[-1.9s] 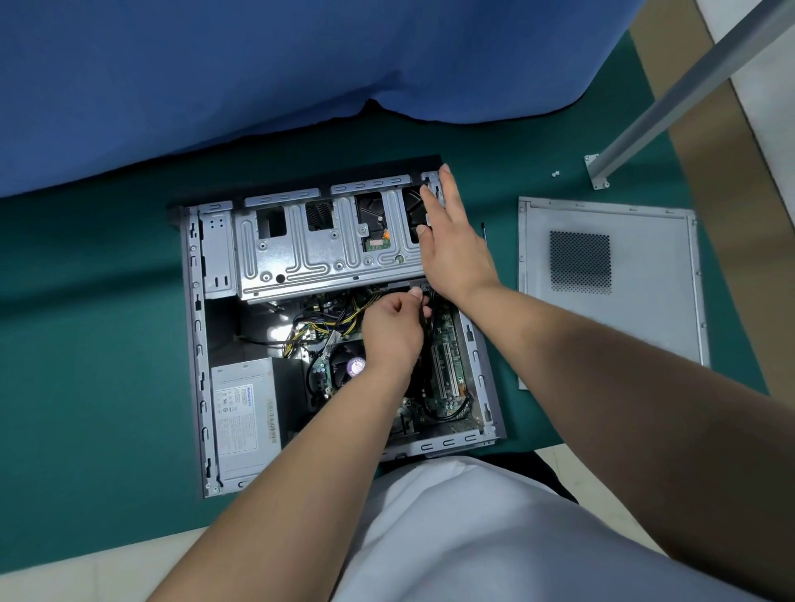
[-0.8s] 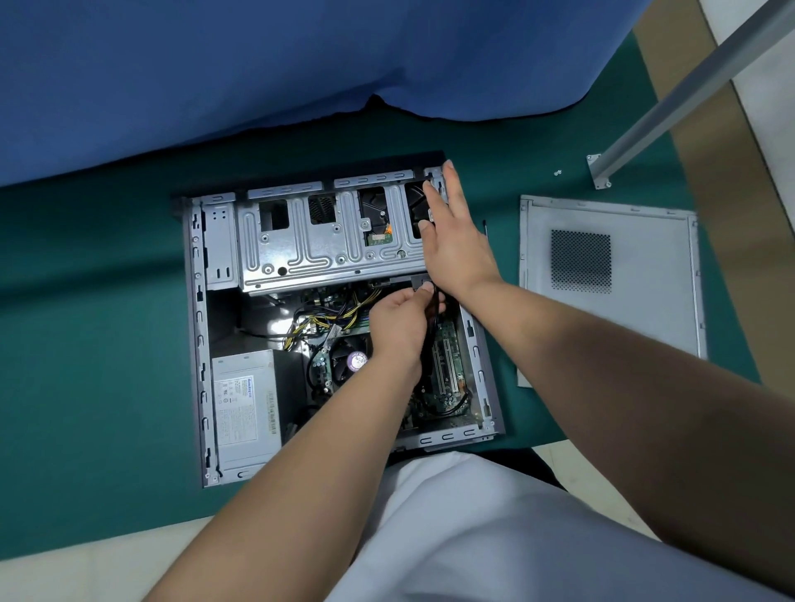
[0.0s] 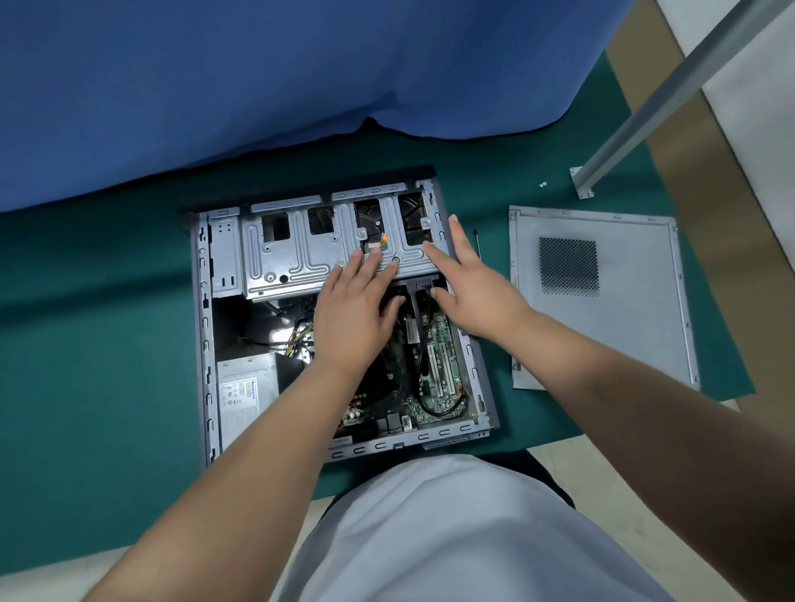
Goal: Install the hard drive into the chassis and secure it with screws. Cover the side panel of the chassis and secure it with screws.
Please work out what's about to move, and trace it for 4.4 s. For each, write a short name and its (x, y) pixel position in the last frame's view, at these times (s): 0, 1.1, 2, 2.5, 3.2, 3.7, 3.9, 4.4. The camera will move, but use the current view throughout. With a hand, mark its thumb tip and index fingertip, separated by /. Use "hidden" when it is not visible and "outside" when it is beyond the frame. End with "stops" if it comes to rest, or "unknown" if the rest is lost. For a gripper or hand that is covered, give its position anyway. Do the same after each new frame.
dark gray vented side panel: (599, 295) (599, 295) (599, 295) (599, 295) (599, 295) (594, 308) (581, 307) (592, 304)
left hand: (396, 296)/(388, 265) (348, 377)/(352, 357) (289, 295)/(337, 248) (284, 275)/(345, 226) (362, 256)/(377, 222) (573, 302)/(556, 281) (567, 320)/(542, 295) (581, 322)/(556, 299)
right hand: (437, 292)/(426, 243) (453, 347)/(442, 353) (451, 319)/(460, 272) (464, 297)/(461, 266) (447, 281)/(465, 236) (699, 316)/(705, 312) (692, 338)/(699, 333) (682, 318)/(693, 325)

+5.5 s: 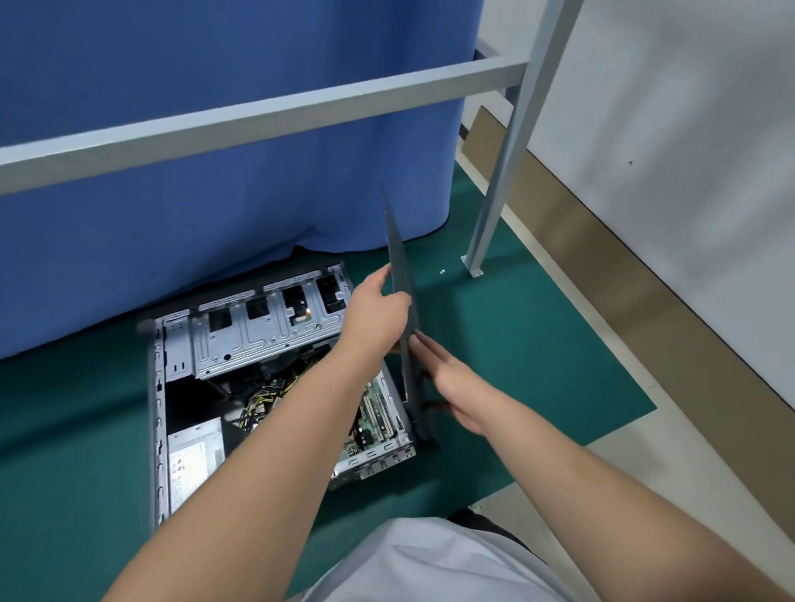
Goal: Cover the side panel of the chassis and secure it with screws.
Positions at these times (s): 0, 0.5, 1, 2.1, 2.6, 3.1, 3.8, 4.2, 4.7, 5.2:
dark gray vented side panel: (404, 310) (369, 354) (277, 382) (276, 393) (277, 392) (272, 387) (269, 391) (267, 399) (270, 392) (271, 391)
left hand: (401, 300)/(405, 259) (273, 346)/(279, 319) (140, 394)/(149, 426) (174, 401)/(158, 393) (203, 390)/(169, 365) (204, 389)/(173, 364) (208, 472)/(191, 439) (218, 533)/(190, 483) (217, 525)/(179, 473) (195, 543)/(170, 473)
right hand: (408, 334)/(411, 328) (440, 336)/(455, 334) (373, 324)/(375, 331) (336, 338)/(350, 309) (325, 346)/(344, 307) (325, 344)/(345, 308) (350, 426)/(362, 380) (366, 459)/(373, 402) (368, 458)/(375, 402) (385, 448)/(378, 401)

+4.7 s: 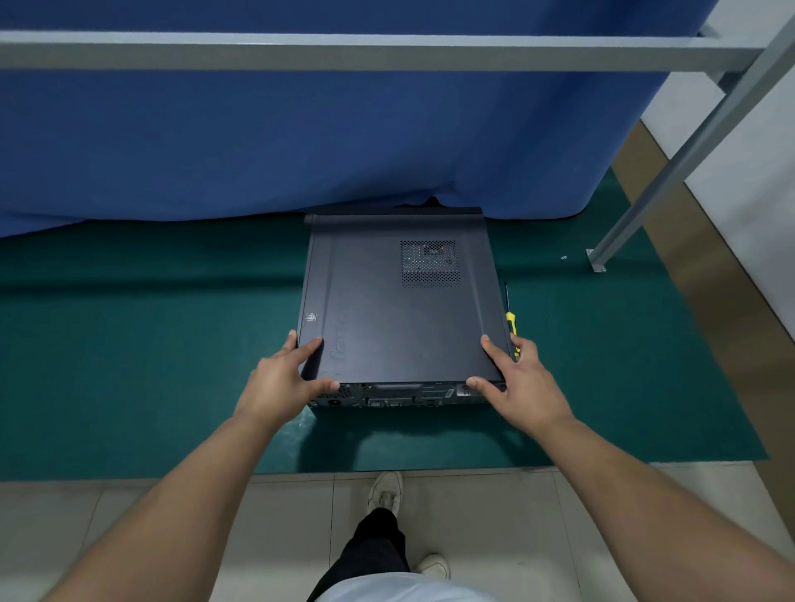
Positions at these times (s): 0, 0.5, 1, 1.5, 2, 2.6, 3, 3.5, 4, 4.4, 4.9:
small silver screw: (565, 257) (565, 257) (565, 257) (565, 257) (565, 257) (565, 257) (565, 257) (565, 257) (565, 257) (569, 257) (543, 253)
left hand: (338, 382)/(317, 335) (318, 389)/(311, 331) (326, 364)/(305, 314) (350, 258)/(308, 259) (350, 257)/(313, 239) (377, 277)/(373, 253) (381, 274)/(379, 256) (486, 234)/(481, 219) (484, 230)/(483, 223) (485, 229)/(483, 224) (494, 235)/(495, 228)
right hand: (471, 378)/(486, 339) (485, 378)/(487, 339) (475, 367)/(485, 328) (444, 254)/(469, 232) (445, 246)/(468, 230) (420, 277)/(444, 250) (438, 286)/(448, 254) (560, 271)/(563, 269) (579, 261)/(568, 257) (582, 260)/(571, 260) (548, 252)/(544, 248)

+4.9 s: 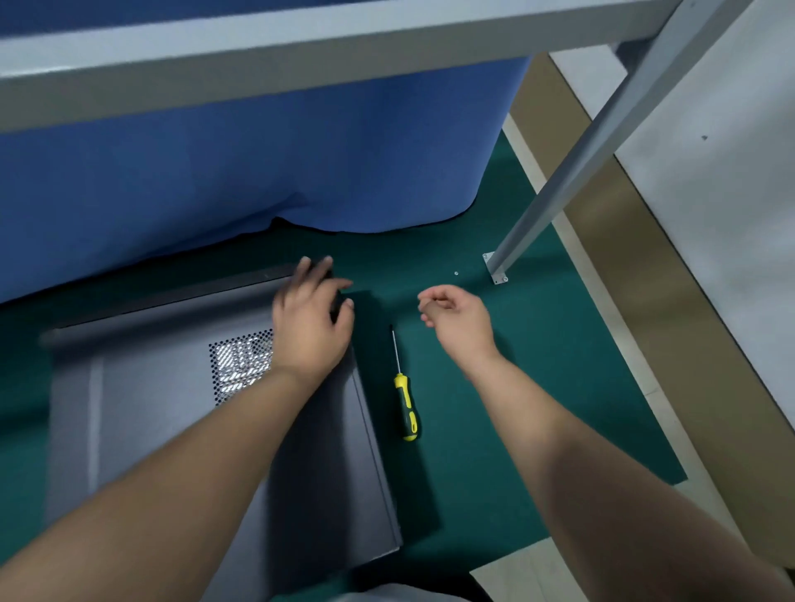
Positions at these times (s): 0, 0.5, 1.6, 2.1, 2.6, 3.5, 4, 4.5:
yellow and green screwdriver: (401, 381) (401, 381) (401, 381) (412, 367) (358, 418) (322, 518) (357, 571) outside
small silver screw: (421, 307) (349, 384) (323, 384) (322, 382) (245, 390) (222, 474) (266, 514) (359, 586)
left hand: (347, 304)/(349, 287) (340, 392)/(345, 383) (316, 385)/(319, 386) (314, 385)/(317, 386) (251, 399)/(250, 390) (230, 485)/(222, 483) (266, 520)/(266, 524) (361, 600)/(371, 593)
right hand: (427, 305)/(420, 303) (348, 385)/(353, 381) (398, 403)/(414, 406) (408, 387)/(418, 399) (361, 442)/(364, 429) (315, 565)/(321, 539) outside outside

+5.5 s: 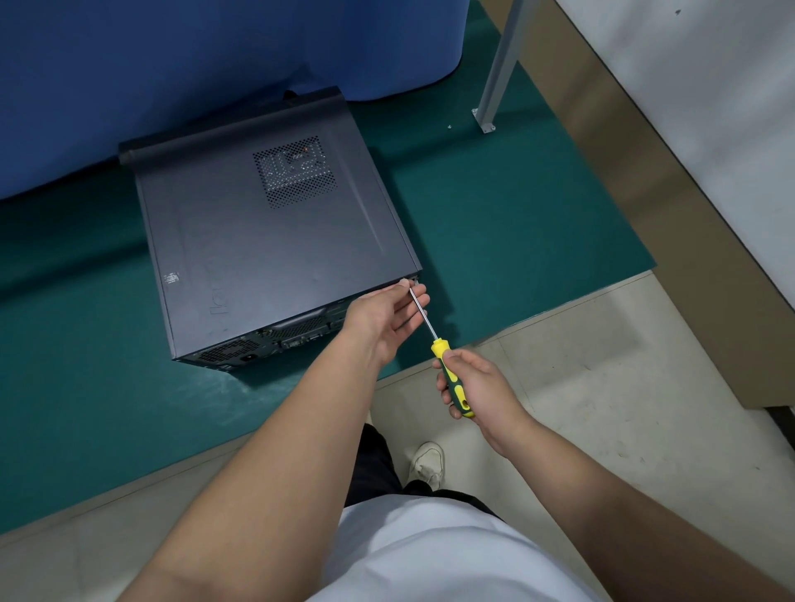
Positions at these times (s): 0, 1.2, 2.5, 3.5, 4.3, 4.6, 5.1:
yellow and green screwdriver: (441, 349) (433, 347) (437, 337) (436, 337) (435, 336) (433, 337) (452, 206)
left hand: (408, 286)/(413, 287) (423, 319)/(421, 304) (424, 321)/(401, 284) (424, 313)/(403, 283) (426, 308)/(403, 283) (425, 308)/(404, 281) (388, 193)/(395, 180)
right hand: (444, 356)/(432, 369) (437, 334)/(417, 362) (434, 341)/(433, 354) (432, 328)/(428, 352) (424, 332)/(434, 360) (422, 336)/(426, 362) (428, 205)/(447, 226)

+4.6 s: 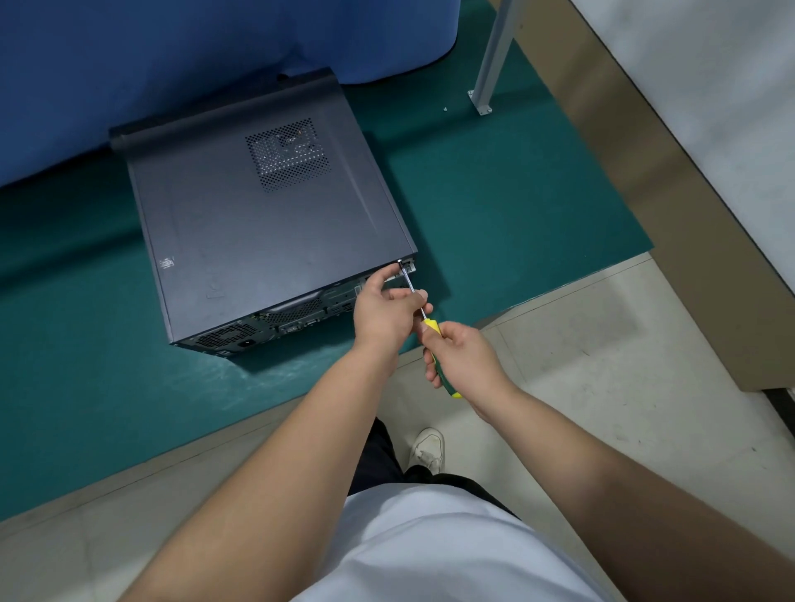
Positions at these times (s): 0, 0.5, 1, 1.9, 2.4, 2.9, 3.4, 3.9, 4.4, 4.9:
yellow and green screwdriver: (430, 326) (447, 192) (473, 121) (446, 113) (418, 112) (386, 133) (363, 155) (354, 185) (350, 209) (328, 290)
small silver screw: (445, 108) (445, 108) (445, 108) (431, 122) (387, 118) (349, 156) (329, 164) (275, 145) (276, 173) (263, 237)
left hand: (421, 297)/(399, 271) (380, 180)/(388, 167) (366, 116)/(372, 122) (361, 114)/(365, 125) (378, 123)/(386, 115) (347, 162)/(353, 155) (314, 168)/(310, 160) (283, 155)/(277, 145) (285, 182)/(284, 175) (270, 238)/(275, 236)
right hand: (418, 326)/(423, 351) (421, 191)/(441, 213) (456, 124)/(454, 131) (438, 117)/(435, 123) (391, 126)/(389, 121) (348, 163)/(361, 154) (345, 170)/(353, 169) (348, 190)/(343, 183) (342, 214)/(343, 197) (317, 295)/(326, 287)

